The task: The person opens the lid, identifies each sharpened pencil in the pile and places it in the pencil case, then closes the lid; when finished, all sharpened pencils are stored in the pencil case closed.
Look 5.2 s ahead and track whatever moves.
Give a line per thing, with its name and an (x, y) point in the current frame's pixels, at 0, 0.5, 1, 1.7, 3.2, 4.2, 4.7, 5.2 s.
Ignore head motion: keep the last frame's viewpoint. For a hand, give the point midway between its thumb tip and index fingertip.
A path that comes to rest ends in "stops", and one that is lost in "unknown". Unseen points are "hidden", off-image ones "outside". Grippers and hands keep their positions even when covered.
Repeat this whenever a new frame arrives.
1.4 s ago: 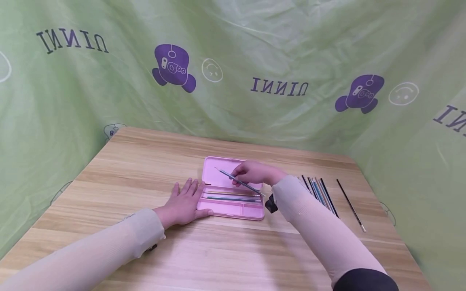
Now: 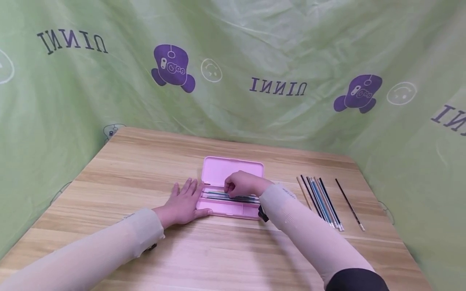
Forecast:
right hand: (228, 196) (242, 188) (288, 173) (326, 186) (323, 197) (323, 195) (324, 193) (315, 183)

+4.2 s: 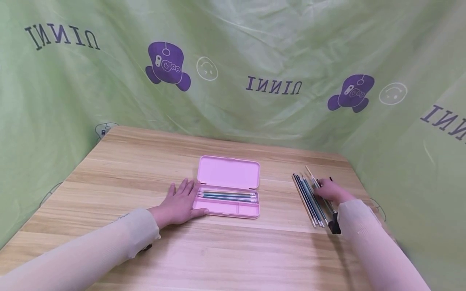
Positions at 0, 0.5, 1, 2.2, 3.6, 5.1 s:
teal sharpened pencil: (320, 190) (323, 193) (317, 189) (236, 181) (229, 195) hidden
right hand: (317, 194) (319, 191) (310, 182) (229, 181) (266, 178) (315, 196)

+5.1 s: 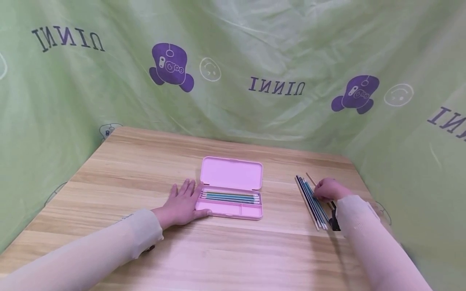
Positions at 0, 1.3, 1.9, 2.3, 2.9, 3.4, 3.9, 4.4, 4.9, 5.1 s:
teal sharpened pencil: (317, 203) hidden (265, 177) (243, 182) (231, 191) (231, 195) hidden hidden hidden hidden
tan wooden pencil: (307, 204) hidden (268, 209) stops

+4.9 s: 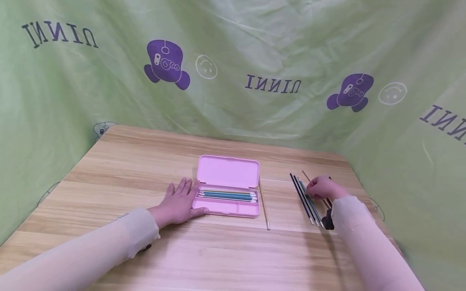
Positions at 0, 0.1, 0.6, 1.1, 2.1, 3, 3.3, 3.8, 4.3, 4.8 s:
teal sharpened pencil: (311, 201) (311, 202) (311, 198) (296, 178) (233, 182) (228, 190) (227, 194) (227, 195) hidden hidden
right hand: (309, 195) (310, 197) (311, 195) (289, 177) (227, 183) (221, 192) (223, 191) (246, 187) (259, 199) (253, 195)

